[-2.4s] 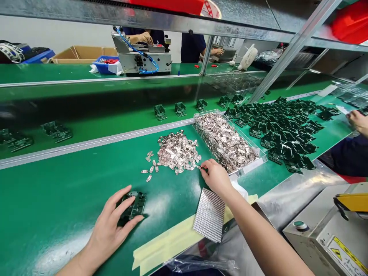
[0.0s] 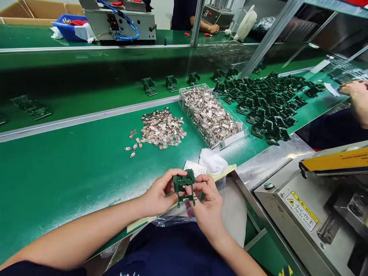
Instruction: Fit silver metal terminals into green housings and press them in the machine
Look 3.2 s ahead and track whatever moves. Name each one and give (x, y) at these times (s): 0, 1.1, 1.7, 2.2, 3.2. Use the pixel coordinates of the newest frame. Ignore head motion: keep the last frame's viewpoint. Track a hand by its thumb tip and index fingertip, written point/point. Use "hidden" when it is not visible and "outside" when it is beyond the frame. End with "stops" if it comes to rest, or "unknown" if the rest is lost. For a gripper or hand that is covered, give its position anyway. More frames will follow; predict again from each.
green plastic housing: (185, 187) (194, 197) (203, 170) (203, 171) (205, 178)
left hand: (185, 194)/(186, 176) (193, 199)/(193, 183) (203, 174)/(202, 162) (204, 175)/(202, 162) (202, 180)/(205, 169)
right hand: (190, 187)/(187, 190) (195, 197)/(200, 204) (197, 200)/(191, 208) (197, 202)/(195, 211) (213, 180)/(215, 184)

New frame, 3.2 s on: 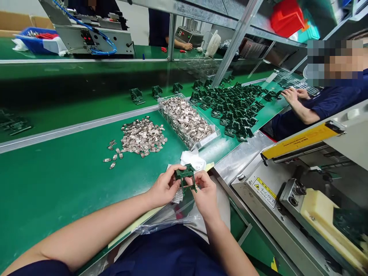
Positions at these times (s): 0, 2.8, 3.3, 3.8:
green plastic housing: (349, 225) (189, 122) (129, 98) (136, 99)
green plastic housing: (13, 123) (13, 123) (13, 123) (30, 106)
left hand: (183, 180)/(186, 169) (187, 136)/(188, 114) (126, 96)/(120, 91) (47, 106)/(35, 100)

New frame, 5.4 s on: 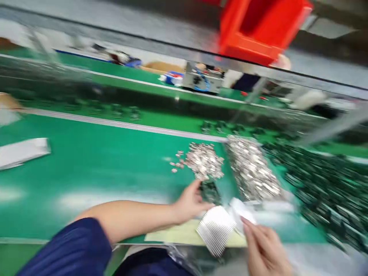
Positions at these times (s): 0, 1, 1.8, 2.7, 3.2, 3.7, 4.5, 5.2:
green plastic housing: (210, 192) (218, 222) (218, 239) (236, 226) (237, 226) (238, 232) (240, 236) outside
left hand: (220, 212)/(212, 184) (213, 223)/(221, 211) (217, 242)/(223, 226) (238, 232)/(236, 214) (237, 232)/(237, 215) (235, 235)/(239, 220) (238, 239)/(241, 224) outside
right hand: (248, 236)/(242, 227) (221, 224)/(220, 228) (222, 243)/(228, 250) (223, 256)/(210, 261) (218, 257)/(215, 272) (244, 242)/(238, 239) (242, 237)/(239, 241) outside

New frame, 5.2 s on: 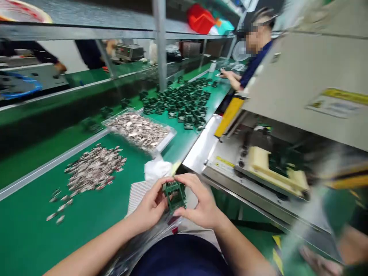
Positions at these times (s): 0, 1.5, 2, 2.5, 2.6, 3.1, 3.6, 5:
green plastic housing: (280, 163) (203, 183) (186, 167) (66, 135) (68, 134) (81, 130) stops
green plastic housing: (174, 195) (280, 162) stops
green plastic housing: outside outside outside outside outside outside outside (107, 190)
small silver metal terminal: hidden hidden hidden hidden hidden (120, 157) (116, 172) hidden
left hand: (172, 197)/(175, 180) (206, 195)/(211, 175) (177, 179)/(185, 158) (69, 135)/(48, 132) (71, 135)/(48, 132) outside outside (120, 198)/(115, 182)

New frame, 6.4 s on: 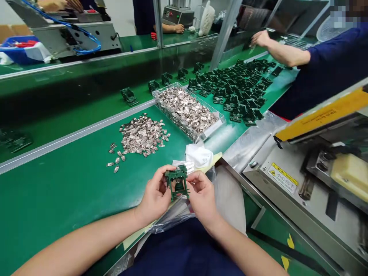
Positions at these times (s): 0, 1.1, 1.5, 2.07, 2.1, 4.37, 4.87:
green plastic housing: hidden hidden outside outside outside (239, 162) (109, 95)
green plastic housing: (178, 182) (189, 167) (190, 168) (193, 170) (193, 170) hidden hidden
left hand: (177, 181)/(174, 169) (191, 168)/(186, 158) (189, 172)/(187, 159) (187, 173)/(188, 161) (187, 173)/(188, 161) (239, 174)/(241, 152) (115, 95)/(103, 93)
right hand: (184, 180)/(189, 182) (199, 192)/(198, 197) (201, 174)/(198, 177) (193, 169)/(198, 176) (193, 169)/(199, 176) unknown

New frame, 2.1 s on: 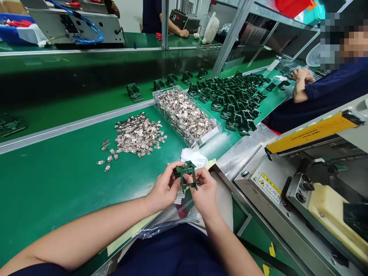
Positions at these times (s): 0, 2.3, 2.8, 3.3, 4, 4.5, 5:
green plastic housing: (356, 217) (231, 169) (106, 90) (122, 93) stops
green plastic housing: (10, 124) (10, 124) (10, 124) (10, 124) (10, 124) (36, 131) (159, 167)
left hand: (180, 178)/(183, 165) (230, 182)/(234, 160) (113, 91)/(100, 87) (56, 117)/(39, 115) (47, 122)/outside (69, 135)/(38, 129) (164, 178)/(157, 159)

